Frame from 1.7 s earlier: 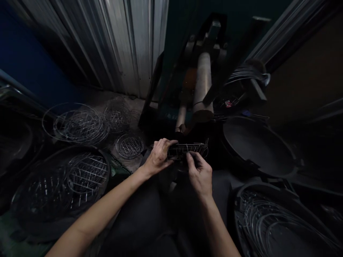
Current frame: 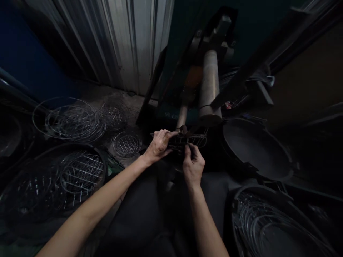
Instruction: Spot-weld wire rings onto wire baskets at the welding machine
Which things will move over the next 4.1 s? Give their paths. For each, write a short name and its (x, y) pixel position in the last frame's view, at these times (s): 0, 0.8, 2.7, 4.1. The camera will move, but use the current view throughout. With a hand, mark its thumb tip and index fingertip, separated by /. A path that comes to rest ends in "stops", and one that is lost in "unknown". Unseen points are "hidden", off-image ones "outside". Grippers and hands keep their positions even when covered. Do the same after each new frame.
oval wire basket: (184, 140) (193, 178) (190, 179) (189, 153)
left hand: (171, 148)/(178, 133) (185, 181)/(194, 160) (176, 180)/(181, 161) (176, 159)/(179, 144)
right hand: (188, 147)/(184, 146) (231, 215)/(232, 215) (239, 233)/(232, 227) (191, 151)/(189, 153)

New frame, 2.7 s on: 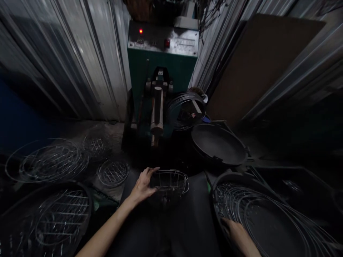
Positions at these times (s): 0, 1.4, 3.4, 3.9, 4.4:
oval wire basket: (169, 182) (161, 159) (172, 184) (166, 184) (167, 189)
left hand: (158, 187)/(159, 169) (153, 168)/(153, 154) (163, 189)/(167, 170) (151, 193)/(147, 170) (153, 199)/(155, 171)
right hand: (226, 223)/(221, 220) (160, 157)/(161, 159) unknown

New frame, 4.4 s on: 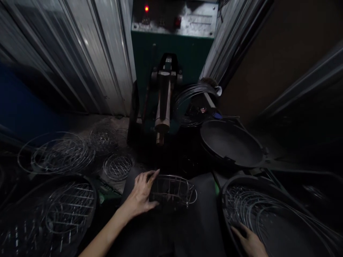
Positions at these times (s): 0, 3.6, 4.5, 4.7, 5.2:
oval wire basket: (171, 191) hidden (180, 198) (175, 195) (172, 200)
right hand: (232, 225)/(232, 226) (214, 86)/(214, 82) (233, 232)/(232, 232) (241, 233)/(242, 233) (195, 221)/(196, 218)

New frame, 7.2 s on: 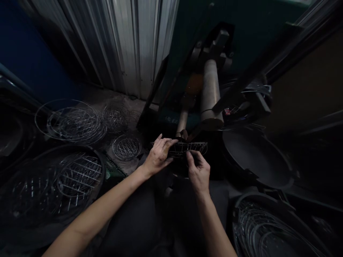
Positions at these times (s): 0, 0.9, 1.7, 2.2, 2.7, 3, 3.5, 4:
oval wire basket: (186, 149) (186, 148) (186, 186) (190, 178) (188, 167) (189, 162) (188, 155) (188, 150)
left hand: (172, 156)/(178, 141) (171, 156)/(177, 140) (169, 193)/(172, 164) (172, 180)/(180, 163) (172, 169)/(184, 155) (174, 166)/(183, 152) (172, 159)/(182, 145) (173, 155)/(181, 141)
right hand: (188, 153)/(185, 154) (215, 178)/(214, 169) unknown

